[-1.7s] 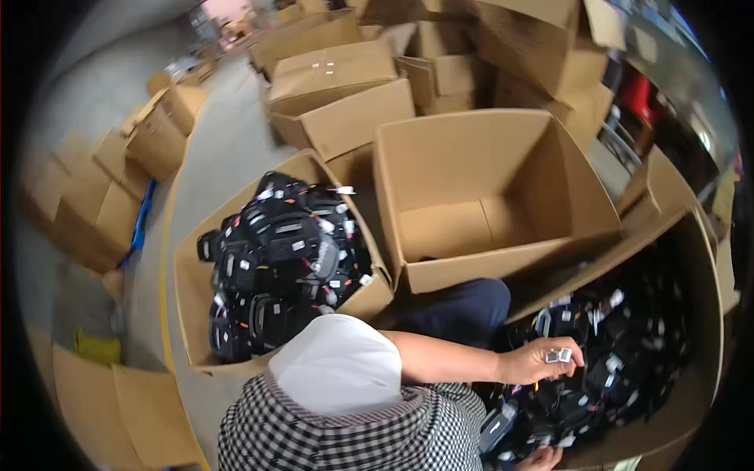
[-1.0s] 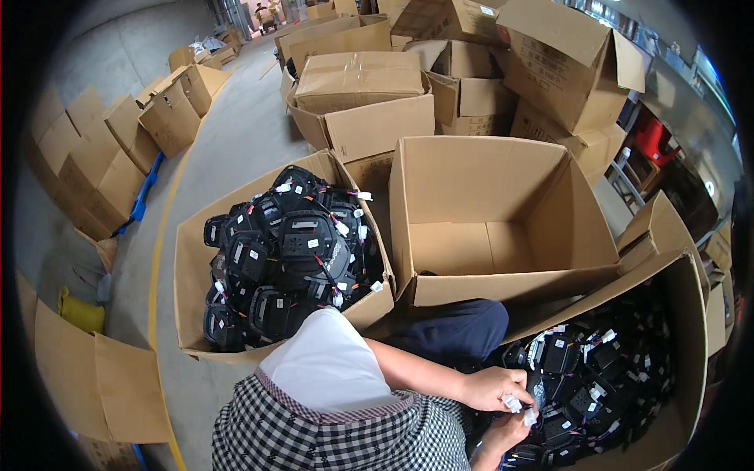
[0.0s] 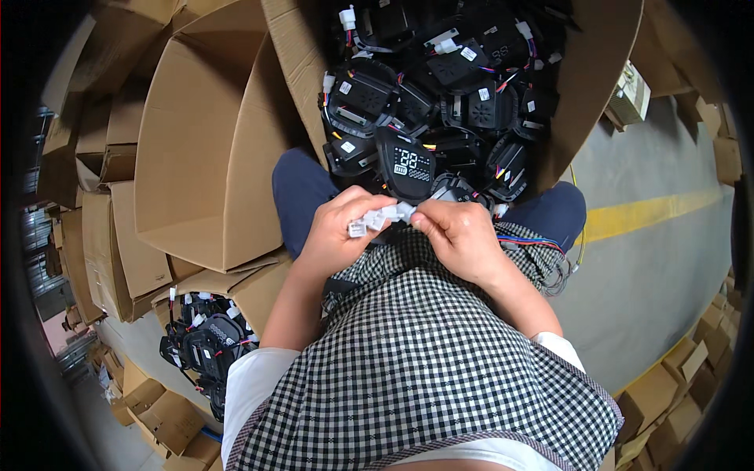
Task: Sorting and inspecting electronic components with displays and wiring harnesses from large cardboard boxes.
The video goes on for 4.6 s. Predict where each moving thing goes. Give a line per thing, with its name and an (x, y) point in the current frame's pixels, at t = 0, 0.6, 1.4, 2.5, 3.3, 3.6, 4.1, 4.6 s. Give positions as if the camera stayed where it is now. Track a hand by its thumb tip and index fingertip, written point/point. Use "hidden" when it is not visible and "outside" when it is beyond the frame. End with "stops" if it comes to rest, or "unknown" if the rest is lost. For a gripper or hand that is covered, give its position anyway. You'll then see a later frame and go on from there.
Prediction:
bunch of black display units with white plugs: (403, 165) (389, 168) (355, 237) (384, 179) (399, 178) (401, 174) (359, 179) (215, 194)
multicolored test cable with white plug: (406, 213) (444, 130) (419, 127) (403, 213) (406, 231) (390, 232) (428, 214) (468, 184)
left hand: (386, 222)/(391, 201) (350, 212)/(352, 200) (352, 187)/(355, 181) (386, 219)/(377, 204) (391, 231)/(382, 221) (388, 230)/(378, 220) (274, 157)/(262, 150) (179, 180)/(177, 180)
right hand: (417, 221)/(423, 221) (458, 141)/(460, 137) (430, 137)/(433, 133) (415, 216)/(406, 231) (416, 225)/(419, 246) (399, 233)/(398, 247) (438, 225)/(430, 227) (471, 186)/(471, 192)

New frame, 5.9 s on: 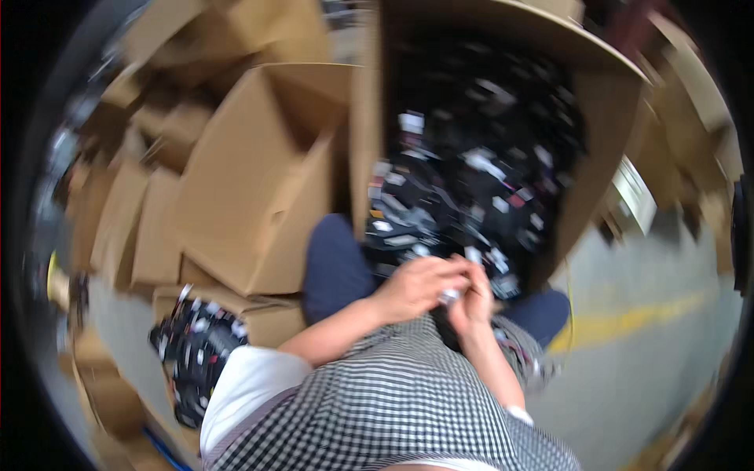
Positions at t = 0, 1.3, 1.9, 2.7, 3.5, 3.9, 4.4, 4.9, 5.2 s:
multicolored test cable with white plug: (454, 294) (456, 288) (443, 306) (494, 280) (412, 287) (406, 296) (458, 239) (420, 214) (421, 231)
bunch of black display units with white plugs: (401, 238) (416, 236) (426, 248) (414, 226) (395, 237) (397, 242) (395, 239) (392, 270) (413, 248)
left hand: (440, 297)/(465, 280) (446, 291)/(449, 276) (432, 313)/(438, 295) (432, 147)/(414, 138) (399, 289)/(399, 278) (394, 292)/(396, 285) (389, 274)/(387, 270) (379, 279)/(382, 261) (417, 294)/(425, 276)
right hand: (472, 267)/(462, 261) (463, 291)/(468, 301) (448, 305)/(450, 320) (499, 285)/(490, 295) (417, 293)/(414, 305) (412, 298)/(414, 318) (461, 247)/(456, 263) (426, 226)/(427, 225) (409, 296)/(409, 283)

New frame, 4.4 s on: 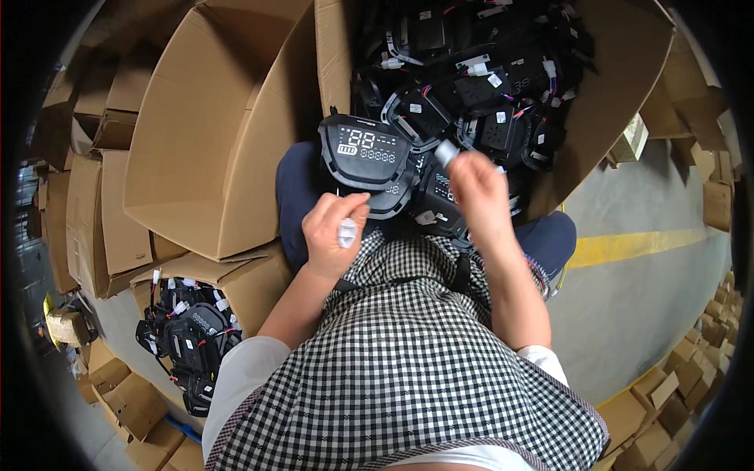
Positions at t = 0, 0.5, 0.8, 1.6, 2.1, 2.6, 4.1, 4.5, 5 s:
multicolored test cable with white plug: (447, 153) (393, 127) (398, 147) (412, 213) (409, 235) (439, 139) (511, 130) (479, 131) (445, 227)
bunch of black display units with white plugs: (368, 162) (371, 203) (392, 171) (396, 175) (395, 178) (394, 174) (413, 184) (406, 198) (422, 182)
left hand: (367, 207)/(363, 202) (357, 219)/(356, 195) (406, 227)/(413, 204) (400, 228)/(396, 210) (403, 247)/(400, 228) (380, 214)/(375, 207) (421, 242)/(418, 226) (396, 223)/(385, 202) (424, 231)/(426, 216)
right hand: (451, 162)/(447, 182) (402, 140)/(403, 139) (395, 228)/(392, 213) (436, 226)/(435, 225) (430, 238)/(427, 236) (449, 156)/(447, 154) (517, 138)/(509, 142) (483, 146)/(482, 146) (453, 236)/(454, 230)

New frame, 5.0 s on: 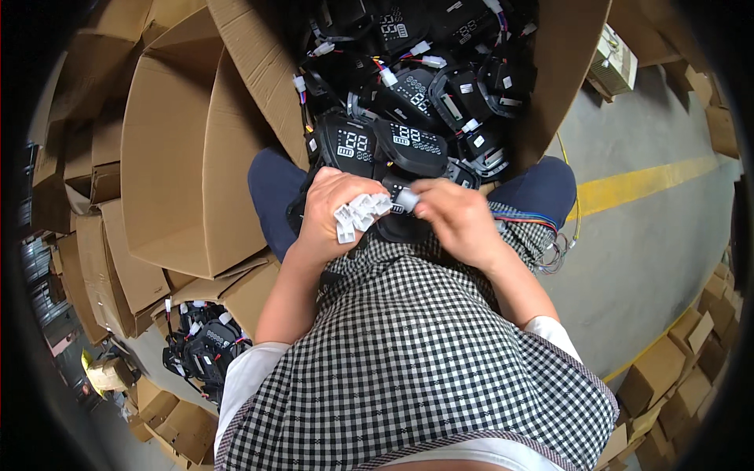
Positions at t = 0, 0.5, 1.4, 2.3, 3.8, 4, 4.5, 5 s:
multicolored test cable with white plug: (406, 200) (402, 229) (453, 175) (430, 147) (401, 110) (429, 131) (418, 174) (399, 228)
bunch of black display units with white plugs: (375, 159) (385, 166) (320, 181) hidden (224, 167) stops
bunch of black display units with white plugs: hidden hidden hidden hidden (353, 154) (353, 140) (364, 139) (343, 164)
left hand: (384, 210)/(381, 195) (387, 225)/(385, 207) (229, 187)/(222, 158) (241, 172)/(235, 162) (367, 141)/(360, 133) (391, 154)/(382, 163) (415, 146)/(407, 161) (401, 217)/(391, 218)
right hand: (417, 208)/(418, 202) (407, 225)/(407, 246) (460, 184)/(449, 196) (434, 150)/(434, 161) (423, 129)/(420, 122) (436, 135)/(436, 129) (425, 171)/(427, 186) (400, 232)/(403, 232)

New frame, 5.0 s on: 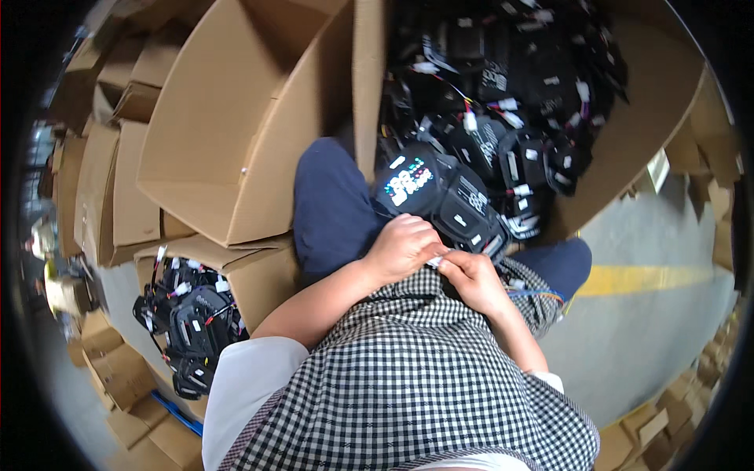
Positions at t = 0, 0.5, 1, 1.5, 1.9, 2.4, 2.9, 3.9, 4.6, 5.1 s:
multicolored test cable with white plug: (437, 261) (474, 126) (526, 76) (472, 217) (517, 149) (475, 264) (491, 258) (467, 264) (593, 149) (462, 253)
bunch of black display units with white plugs: (409, 183) (401, 189) (410, 181) (415, 186) (450, 223) (419, 203) (442, 194) (441, 198) (426, 209) (428, 200)
left hand: (446, 253)/(434, 250) (431, 235)/(430, 226) (449, 216)/(445, 209) (467, 235)/(482, 206) (447, 175)/(443, 143) (466, 265)/(498, 249) (449, 248)/(453, 239) (454, 270)/(452, 258) (408, 203)/(408, 190) (477, 243)/(483, 224)
right hand: (439, 265)/(438, 266) (485, 130)/(488, 128) (535, 85)/(536, 83) (472, 230)/(471, 214) (519, 156)/(512, 139) (486, 268)/(489, 275) (496, 269)/(497, 267) (487, 275)/(486, 271) (595, 160)/(590, 155) (471, 255)/(474, 251)

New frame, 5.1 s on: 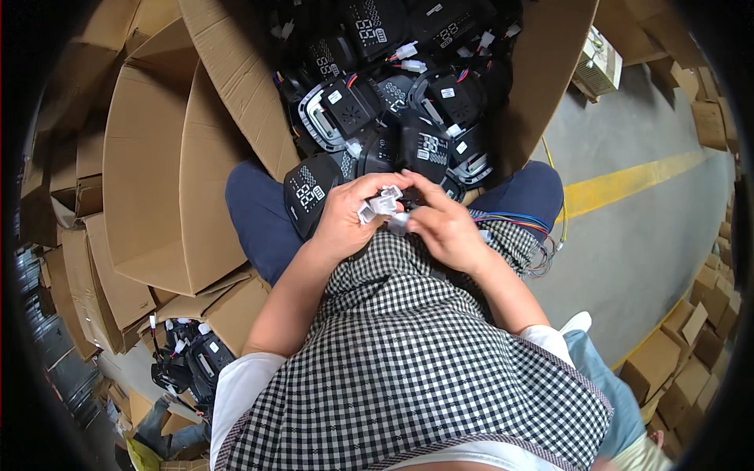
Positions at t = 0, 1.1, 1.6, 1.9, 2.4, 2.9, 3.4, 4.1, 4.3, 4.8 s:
multicolored test cable with white plug: (399, 223) (456, 57) (432, 133) (412, 193) (377, 183) (375, 202) (444, 165) (348, 149) (359, 166) (388, 216)
bunch of black display units with white plugs: (336, 186) (360, 182) (362, 164) (362, 175) (393, 153) (395, 142) (371, 164) (293, 164) (311, 162) (330, 162)
left hand: (405, 208)/(404, 187) (395, 216)/(391, 206) (399, 204)/(388, 198) (392, 212)/(376, 192) (373, 203)/(372, 186) (372, 207)/(371, 191) (383, 213)/(375, 190) (341, 208)/(316, 196) (360, 214)/(352, 197) (369, 218)/(367, 190)
right hand: (410, 221)/(412, 216) (457, 62)/(456, 71) (390, 196)/(390, 174) (421, 204)/(421, 207) (369, 203)/(375, 205) (376, 216)/(376, 214) (451, 174)/(444, 187) (369, 167)/(361, 151) (374, 203)/(359, 182) (397, 212)/(412, 216)

